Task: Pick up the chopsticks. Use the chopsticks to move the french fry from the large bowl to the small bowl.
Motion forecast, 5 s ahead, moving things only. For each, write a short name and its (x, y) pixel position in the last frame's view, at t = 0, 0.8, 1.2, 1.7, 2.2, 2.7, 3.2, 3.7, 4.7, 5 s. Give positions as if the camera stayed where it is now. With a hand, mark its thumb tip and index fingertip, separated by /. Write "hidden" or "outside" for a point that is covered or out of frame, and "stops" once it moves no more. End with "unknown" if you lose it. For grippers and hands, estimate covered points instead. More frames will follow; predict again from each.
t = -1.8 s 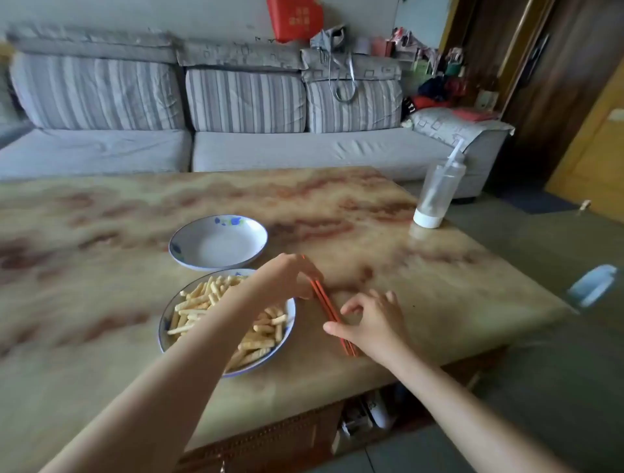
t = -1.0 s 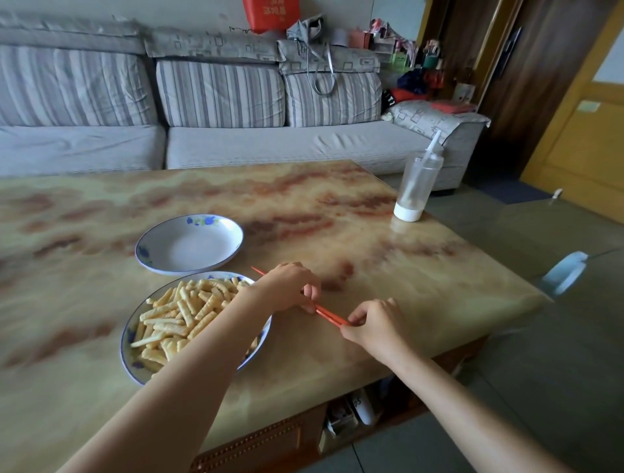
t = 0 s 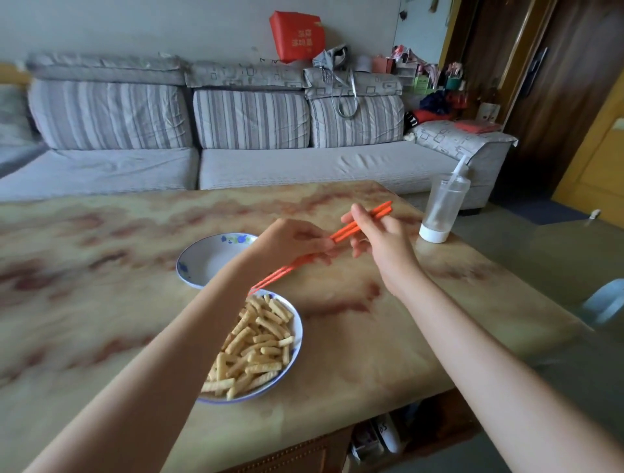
pair of orange chopsticks: (324, 244) (269, 264) (266, 270) (272, 264) (307, 266) (322, 272) (322, 265) (293, 244) (319, 263) (319, 243)
french fry: hidden hidden hidden hidden hidden hidden (226, 303) (226, 271) (207, 283) (207, 283)
left hand: (331, 246)/(331, 247) (275, 269)/(276, 272) (272, 277)/(270, 278) (254, 268)/(258, 265) (171, 319)/(173, 312) (172, 341)/(182, 322) stops
right hand: (352, 207)/(343, 222) (272, 222)/(270, 244) (273, 232)/(266, 255) (284, 222)/(274, 249) (321, 231)/(311, 259) (336, 240)/(321, 267) (343, 240)/(327, 259) (307, 228)/(288, 241) (333, 238)/(316, 259) (334, 224)/(318, 240)

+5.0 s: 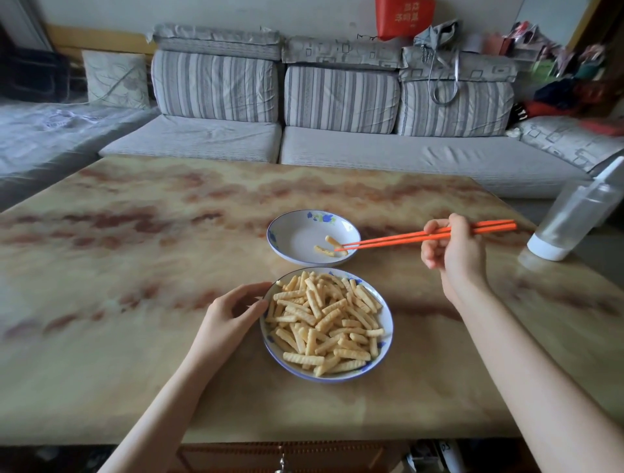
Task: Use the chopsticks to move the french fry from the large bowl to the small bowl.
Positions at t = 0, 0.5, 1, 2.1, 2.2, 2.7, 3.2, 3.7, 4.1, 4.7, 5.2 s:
pair of orange chopsticks: (426, 236) (407, 229) (414, 251) (393, 222) (397, 226) (411, 256) (402, 259) (397, 220) (401, 234) (402, 270) (409, 231)
french fry: (335, 244) (323, 250) (323, 250) (323, 250) (323, 250) (323, 250) (323, 250) (323, 250) (323, 250) (323, 250) hidden
french fry: hidden hidden hidden hidden hidden hidden (305, 283) (320, 230) (304, 243) stops
french fry: hidden hidden hidden hidden hidden hidden hidden hidden hidden (310, 308) (315, 246)
right hand: (448, 218)/(427, 232) (427, 212)/(404, 225) (431, 221)/(408, 247) (411, 204)/(388, 220) (417, 208)/(393, 224) (431, 222)/(410, 250) (424, 232)/(404, 253) (418, 209)/(397, 217) (422, 213)/(399, 231) (423, 232)/(401, 264) (434, 211)/(412, 227)

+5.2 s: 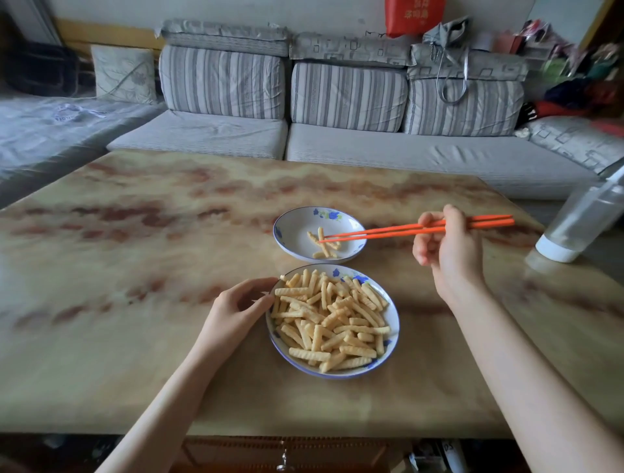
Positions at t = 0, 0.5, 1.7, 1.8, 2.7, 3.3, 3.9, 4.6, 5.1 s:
pair of orange chopsticks: (417, 229) (403, 225) (400, 224) (392, 225) (375, 246) (399, 221) (405, 237) (378, 237) (397, 227)
french fry: (292, 292) (292, 292) (317, 236) (317, 236) hidden hidden hidden hidden hidden
french fry: hidden hidden hidden hidden (293, 281) (315, 233) hidden hidden hidden
right hand: (443, 209)/(421, 225) (424, 207)/(400, 222) (422, 206)/(400, 222) (413, 206)/(390, 222) (393, 215)/(372, 244) (421, 204)/(399, 219) (428, 212)/(404, 233) (391, 202)/(372, 235) (409, 191)/(388, 225)

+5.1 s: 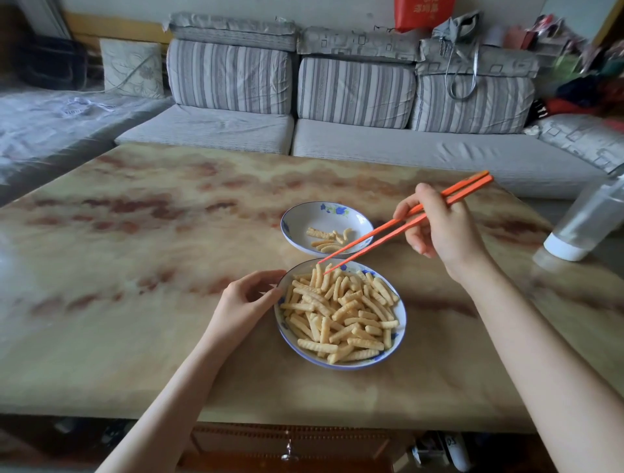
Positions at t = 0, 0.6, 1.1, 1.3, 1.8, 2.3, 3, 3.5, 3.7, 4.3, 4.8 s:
pair of orange chopsticks: (407, 221) (413, 230) (405, 221) (413, 225) (390, 235) (416, 215) (408, 222) (386, 235) (402, 226) (398, 220) (391, 245)
french fry: hidden (325, 271) (336, 237) (339, 241) (339, 241) hidden hidden hidden hidden hidden hidden
french fry: hidden hidden hidden hidden (317, 277) (327, 236) hidden hidden hidden hidden hidden
french fry: hidden hidden hidden hidden hidden hidden hidden (313, 281) (316, 260) (318, 239) (320, 240)
right hand: (419, 185)/(397, 219) (431, 195)/(411, 226) (425, 202)/(400, 219) (434, 204)/(409, 223) (398, 201)/(380, 236) (436, 194)/(412, 213) (429, 196)/(406, 217) (398, 202)/(383, 234) (420, 196)/(400, 222) (415, 197)/(391, 221) (403, 209)/(386, 242)

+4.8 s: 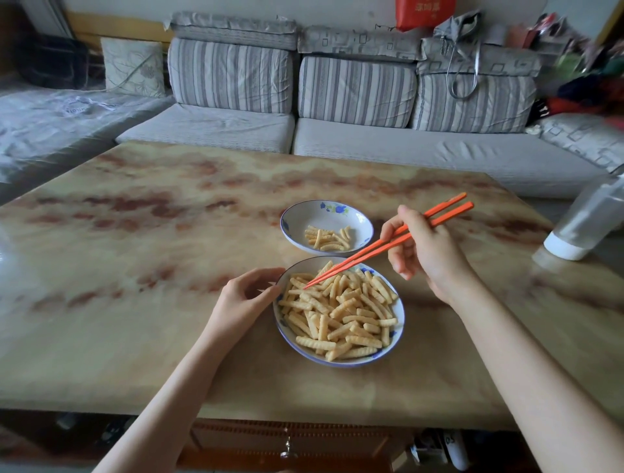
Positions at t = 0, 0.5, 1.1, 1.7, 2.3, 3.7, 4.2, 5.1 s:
pair of orange chopsticks: (389, 243) (396, 240) (404, 218) (411, 233) (401, 235) (418, 233) (433, 222) (431, 230)
french fry: hidden (305, 276) (324, 235) hidden hidden hidden hidden hidden
right hand: (401, 207)/(384, 239) (416, 208)/(396, 234) (423, 195)/(398, 218) (424, 199)/(403, 233) (416, 203)/(394, 232) (428, 202)/(407, 232) (452, 199)/(428, 219) (446, 195)/(424, 226)

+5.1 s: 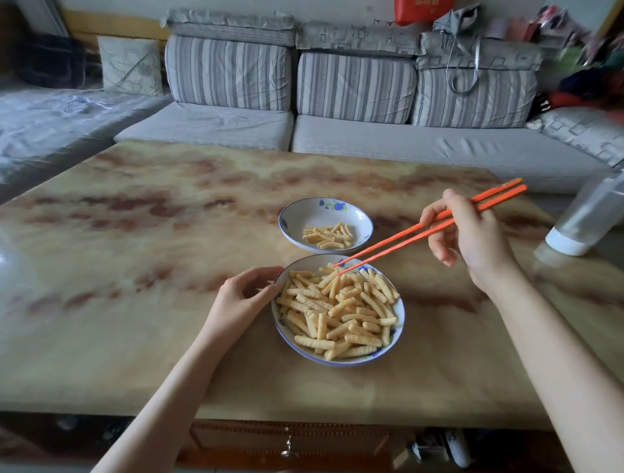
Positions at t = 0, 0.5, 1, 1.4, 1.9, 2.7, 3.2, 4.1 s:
pair of orange chopsticks: (431, 226) (406, 238) (417, 210) (424, 215) (441, 239) (436, 216) (426, 223) (425, 243)
french fry: hidden (326, 274) (337, 224) (332, 227) hidden hidden hidden hidden
right hand: (446, 191)/(424, 222) (421, 205)/(402, 234) (437, 192)/(413, 209) (446, 197)/(421, 212) (456, 203)/(433, 235) (458, 197)/(434, 214) (449, 201)/(423, 221) (441, 215)/(420, 241)

